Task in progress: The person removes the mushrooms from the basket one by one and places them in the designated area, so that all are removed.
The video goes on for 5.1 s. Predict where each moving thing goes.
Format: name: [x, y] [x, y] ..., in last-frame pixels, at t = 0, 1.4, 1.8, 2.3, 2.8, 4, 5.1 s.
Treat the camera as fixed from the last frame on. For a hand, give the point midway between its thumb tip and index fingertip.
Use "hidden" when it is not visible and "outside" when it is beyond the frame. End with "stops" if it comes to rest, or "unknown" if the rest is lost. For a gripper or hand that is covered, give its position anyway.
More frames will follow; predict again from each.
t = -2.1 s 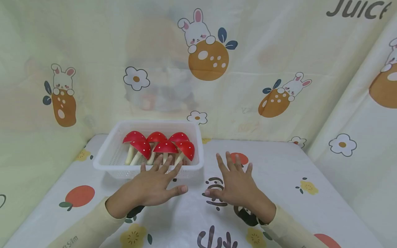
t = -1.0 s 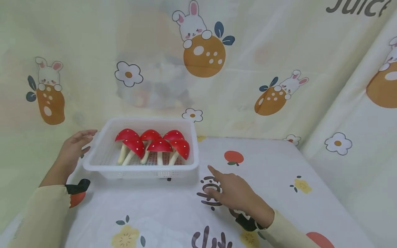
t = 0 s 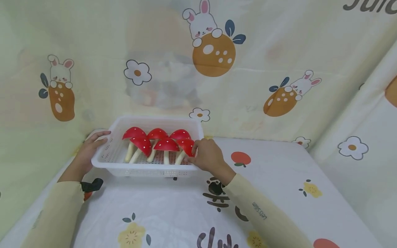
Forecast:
red-capped toy mushroom: [185, 149] [184, 145] [186, 142] [205, 129] [222, 137] [218, 145] [218, 145]
right hand: [198, 156] [201, 143] [206, 136] [224, 125] [234, 132] [230, 140] [182, 139]

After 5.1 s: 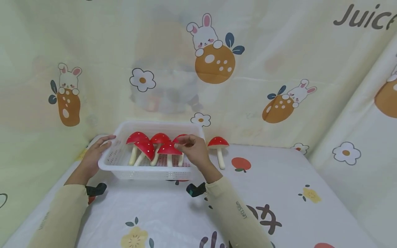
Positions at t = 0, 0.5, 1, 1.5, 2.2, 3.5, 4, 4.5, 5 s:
red-capped toy mushroom: [169, 152] [169, 152] [169, 152] [169, 150] [169, 149] [205, 130] [236, 132] [255, 146] [250, 146]
right hand: [185, 142] [185, 150] [185, 154] [184, 154] [185, 151] [221, 125] [251, 128] [268, 141] [264, 142]

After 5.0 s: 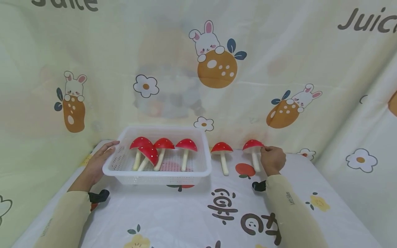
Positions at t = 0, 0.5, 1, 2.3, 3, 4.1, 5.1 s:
red-capped toy mushroom: [254, 151] [249, 148] [249, 150] [246, 155] hidden [249, 156] [249, 156]
right hand: [269, 147] [264, 144] [263, 146] [259, 152] [240, 146] [195, 124] [199, 146]

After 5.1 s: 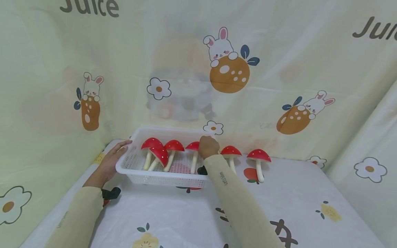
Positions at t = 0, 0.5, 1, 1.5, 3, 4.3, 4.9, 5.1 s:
red-capped toy mushroom: [195, 152] [195, 148] [191, 140] [188, 134] [279, 138] [285, 165] [286, 169] [284, 168]
right hand: [208, 148] [208, 144] [205, 137] [203, 131] [294, 136] [300, 163] [296, 167] [297, 167]

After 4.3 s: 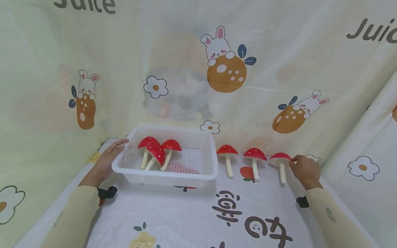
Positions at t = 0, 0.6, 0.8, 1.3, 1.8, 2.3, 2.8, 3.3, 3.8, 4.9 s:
right hand: [295, 162] [291, 165] [292, 165] [294, 168] [283, 157] [240, 139] [200, 127] [184, 130] [184, 148] [186, 145]

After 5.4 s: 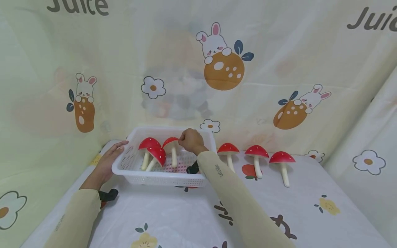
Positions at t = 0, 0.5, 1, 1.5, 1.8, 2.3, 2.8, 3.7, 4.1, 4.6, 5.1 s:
red-capped toy mushroom: [172, 147] [175, 135] [206, 130] [235, 160] [237, 177] [234, 180] [236, 188] [233, 204] stops
right hand: [187, 142] [191, 131] [223, 127] [251, 156] [252, 170] [252, 178] [253, 185] [218, 168] [182, 144] [167, 142] [166, 153]

